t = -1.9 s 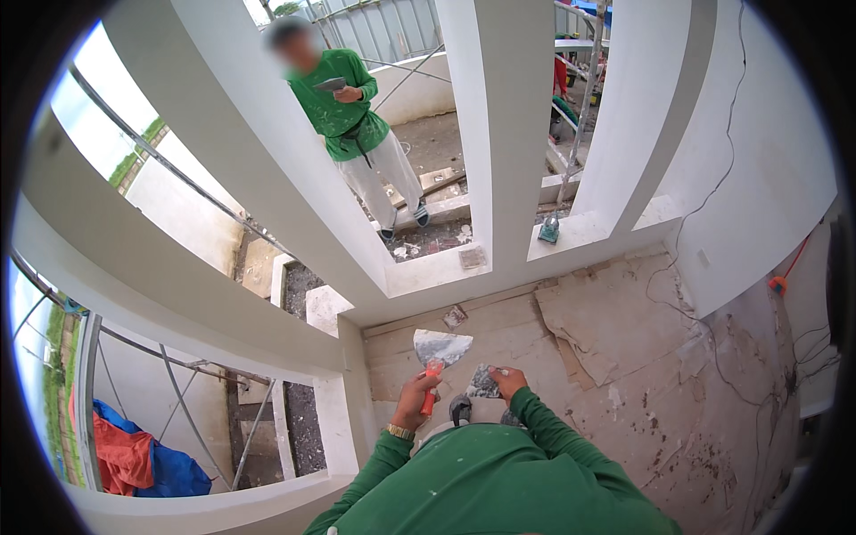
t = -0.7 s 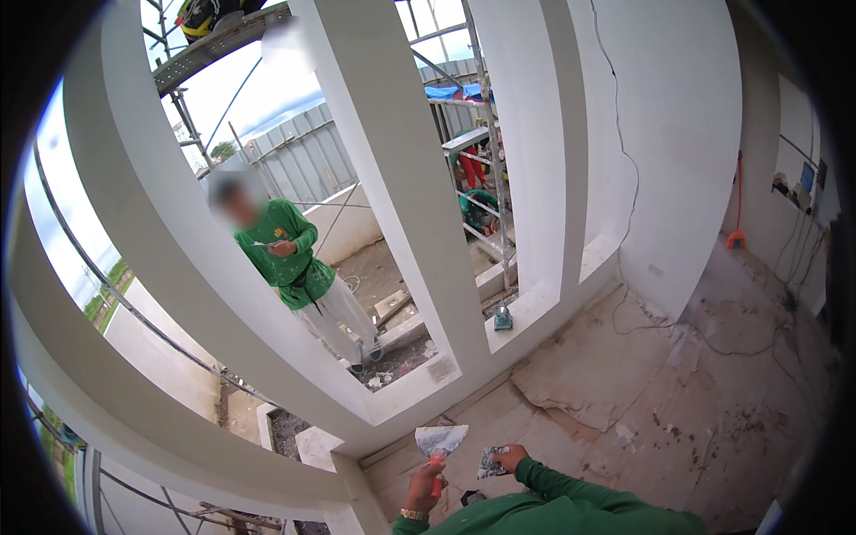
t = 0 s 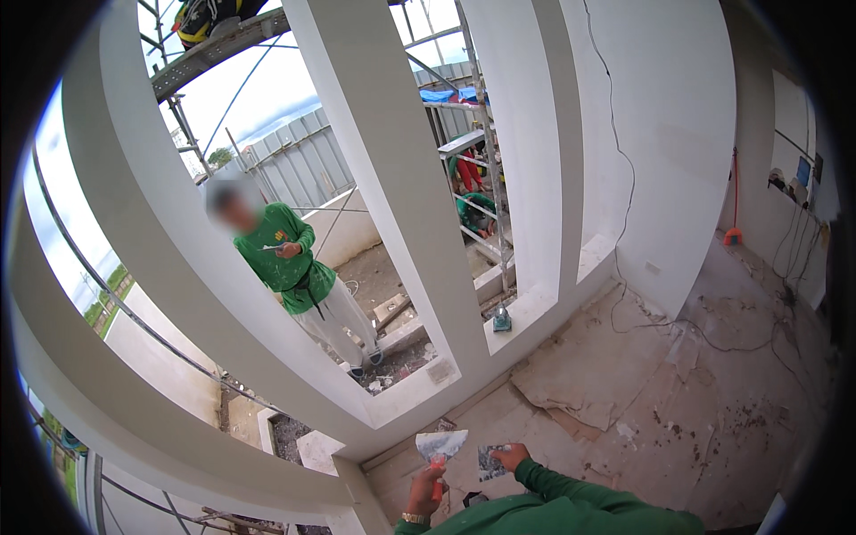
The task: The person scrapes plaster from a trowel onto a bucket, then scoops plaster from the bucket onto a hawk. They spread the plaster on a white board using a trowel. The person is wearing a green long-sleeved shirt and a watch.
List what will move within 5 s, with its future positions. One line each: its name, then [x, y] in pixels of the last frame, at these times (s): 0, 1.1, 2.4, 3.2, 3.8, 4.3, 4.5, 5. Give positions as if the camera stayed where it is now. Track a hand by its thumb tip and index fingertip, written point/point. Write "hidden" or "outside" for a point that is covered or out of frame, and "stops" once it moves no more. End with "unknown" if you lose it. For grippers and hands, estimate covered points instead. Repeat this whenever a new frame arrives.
wide putty knife with orange handle: [439, 455] [445, 456] [448, 445] [491, 428] [485, 428] [499, 429] stops
plaster-stained flat metal scraper blade: [492, 461] [500, 460] [482, 421] [506, 419] [496, 423] [508, 415] stops
left hand: [440, 469]/[441, 467] [447, 469]/[447, 468] [465, 457]/[456, 451] [499, 463]/[484, 441] [497, 457]/[480, 437] [509, 465]/[496, 444] [508, 467]/[498, 446] [504, 462]/[490, 438]
right hand: [490, 452]/[496, 450] [499, 451]/[508, 447] [491, 421]/[488, 419] [500, 424]/[497, 415] [499, 428]/[495, 408] [505, 424]/[500, 406] stops

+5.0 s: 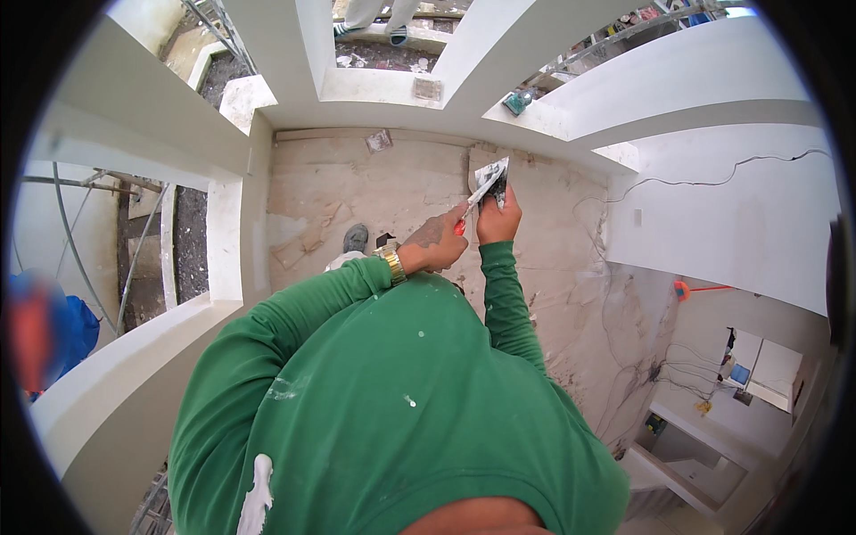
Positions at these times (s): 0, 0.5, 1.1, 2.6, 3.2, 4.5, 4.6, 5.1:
wide putty knife with orange handle: [476, 195] [478, 194] [474, 190] [478, 197] [475, 177] [461, 184] [460, 181] [446, 177]
plaster-stained flat metal scraper blade: [495, 182] [495, 181] [487, 197] [490, 199] [485, 175] hidden hidden hidden
right hand: [488, 195]/[492, 172] [488, 191]/[489, 172] [480, 203]/[482, 182] [485, 203]/[492, 181] [484, 188]/[498, 154] [469, 191]/[474, 155] [466, 193]/[473, 157] [458, 191]/[464, 161]

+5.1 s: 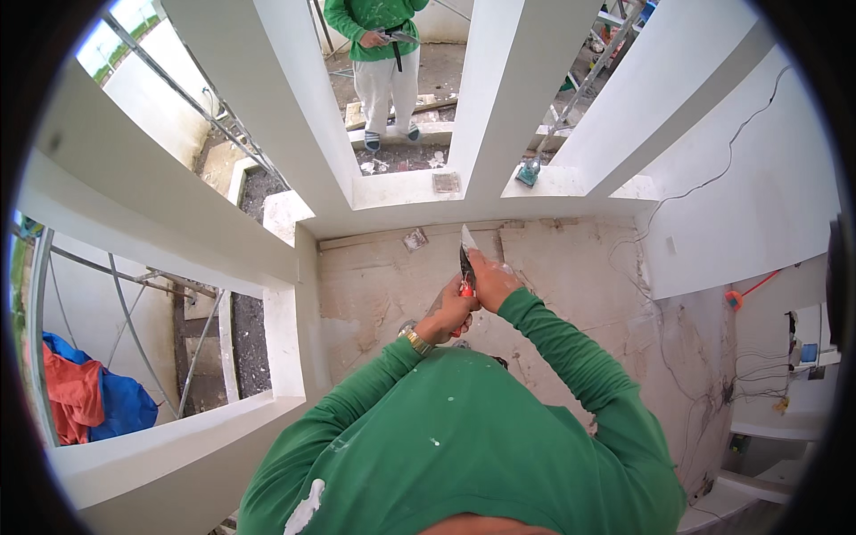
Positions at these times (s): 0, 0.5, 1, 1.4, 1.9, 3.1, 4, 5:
wide putty knife with orange handle: [465, 265] [461, 267] [453, 256] [445, 261] [433, 259] [433, 245] [436, 244] [449, 236]
left hand: [483, 307]/[481, 285] [477, 304]/[471, 277] [475, 296]/[468, 272] [466, 297]/[456, 272] [458, 294]/[448, 269] [464, 283]/[453, 276] [458, 286]/[450, 279] [461, 284]/[456, 274]
right hand: [479, 275]/[479, 247] [472, 278]/[473, 255] [472, 263]/[463, 238] [462, 263]/[449, 239] [456, 266]/[441, 242] [473, 269]/[464, 238] [468, 279]/[457, 246] [481, 268]/[477, 236]

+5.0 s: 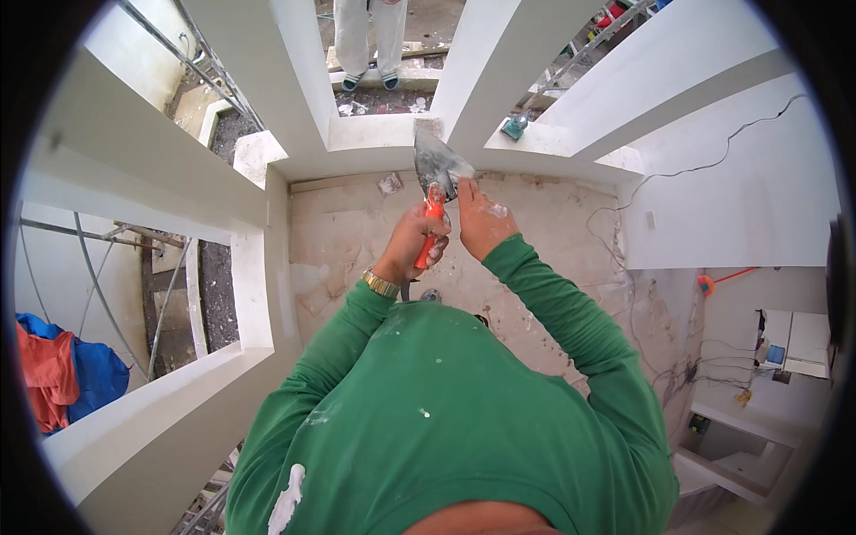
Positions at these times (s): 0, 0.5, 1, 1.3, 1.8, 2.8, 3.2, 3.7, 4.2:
wide putty knife with orange handle: [437, 178] [443, 177] [447, 194] [439, 198] [460, 218] [443, 199] [445, 204] stops
plaster-stained flat metal scraper blade: [464, 177] [470, 181] [518, 185] [510, 197] [486, 206] [473, 194] [470, 195] hidden hidden
left hand: [447, 229]/[442, 218] [451, 235]/[449, 221] [435, 228]/[422, 192] [433, 234]/[423, 206] [459, 262]/[463, 234] [448, 248]/[452, 218] [452, 253]/[458, 225] stops
right hand: [468, 215]/[466, 181] [468, 208]/[469, 173] [512, 212]/[517, 190] [503, 226]/[511, 199] [472, 227]/[476, 203] [454, 213]/[455, 188] [458, 214]/[457, 186] [454, 213]/[454, 190] [453, 207]/[453, 185]

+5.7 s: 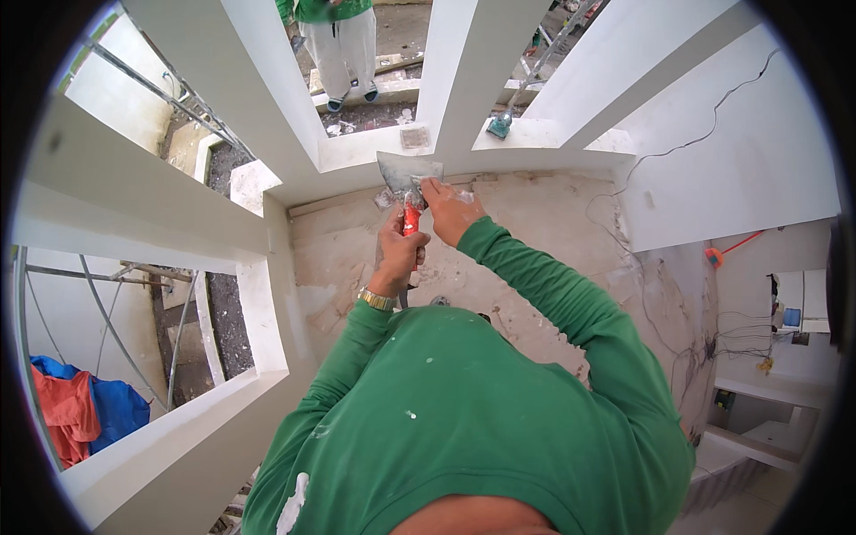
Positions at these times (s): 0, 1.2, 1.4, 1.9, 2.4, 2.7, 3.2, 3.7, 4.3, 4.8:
wide putty knife with orange handle: [408, 189] [417, 189] [395, 189] [415, 195] [413, 192] [429, 202] [439, 247] [517, 210] [487, 207] [474, 209]
plaster-stained flat metal scraper blade: [431, 181] [470, 161] [476, 177] [467, 209] [498, 216] [480, 191] [459, 200] [426, 202] stops
left hand: [426, 236]/[417, 204] [430, 241]/[419, 205] [407, 235]/[390, 201] [412, 234]/[416, 217] [405, 226]/[411, 208] [436, 218]/[411, 199] [453, 212]/[454, 221] [422, 209]/[416, 200] [430, 208]/[420, 194] [443, 218]/[443, 209]
right hand: [439, 211]/[427, 183] [477, 173]/[473, 153] [483, 182]/[482, 163] [471, 199]/[466, 194] [508, 211]/[503, 210] [487, 205]/[483, 199] [478, 211]/[454, 209] [518, 206]/[510, 206] [484, 210]/[488, 209] [469, 213]/[473, 212]

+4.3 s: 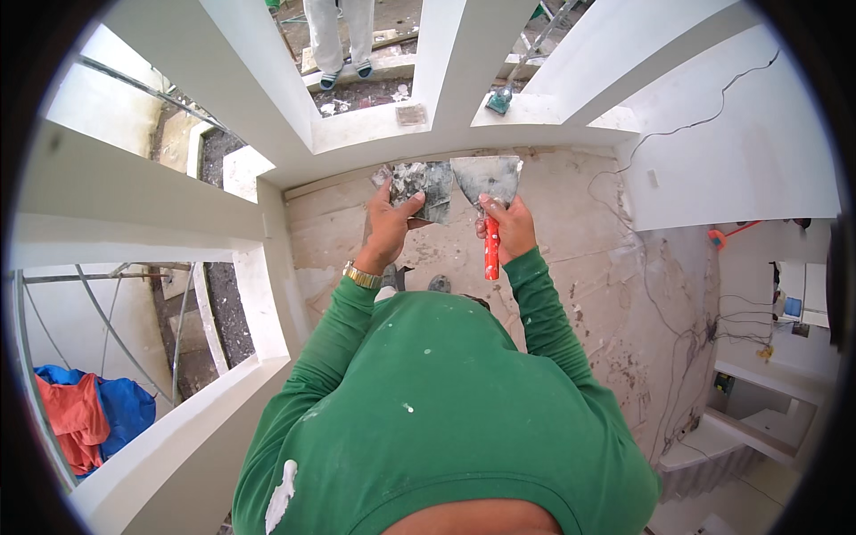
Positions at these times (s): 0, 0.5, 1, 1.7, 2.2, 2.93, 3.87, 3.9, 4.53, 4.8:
wide putty knife with orange handle: [488, 193] [475, 195] [477, 206] [474, 207] [474, 208] [477, 198] [472, 200] [470, 202] [488, 174] [480, 183]
plaster-stained flat metal scraper blade: [421, 190] [427, 190] [426, 187] [422, 191] [422, 186] [432, 187] [438, 189] [438, 189] [451, 211] [451, 218]
left hand: [428, 195]/[417, 179] [442, 205]/[442, 195] [431, 203]/[434, 197] [428, 208]/[432, 200] [431, 200]/[431, 193] [441, 208]/[444, 199] [448, 219]/[451, 207] stops
right hand: [485, 197]/[490, 194] [470, 199]/[473, 197] [474, 203]/[480, 212] [471, 203]/[473, 216] [472, 198]/[475, 214] [472, 196]/[485, 203] [469, 199]/[487, 197] [468, 200]/[486, 197] [485, 179]/[503, 165] [476, 185]/[497, 171]

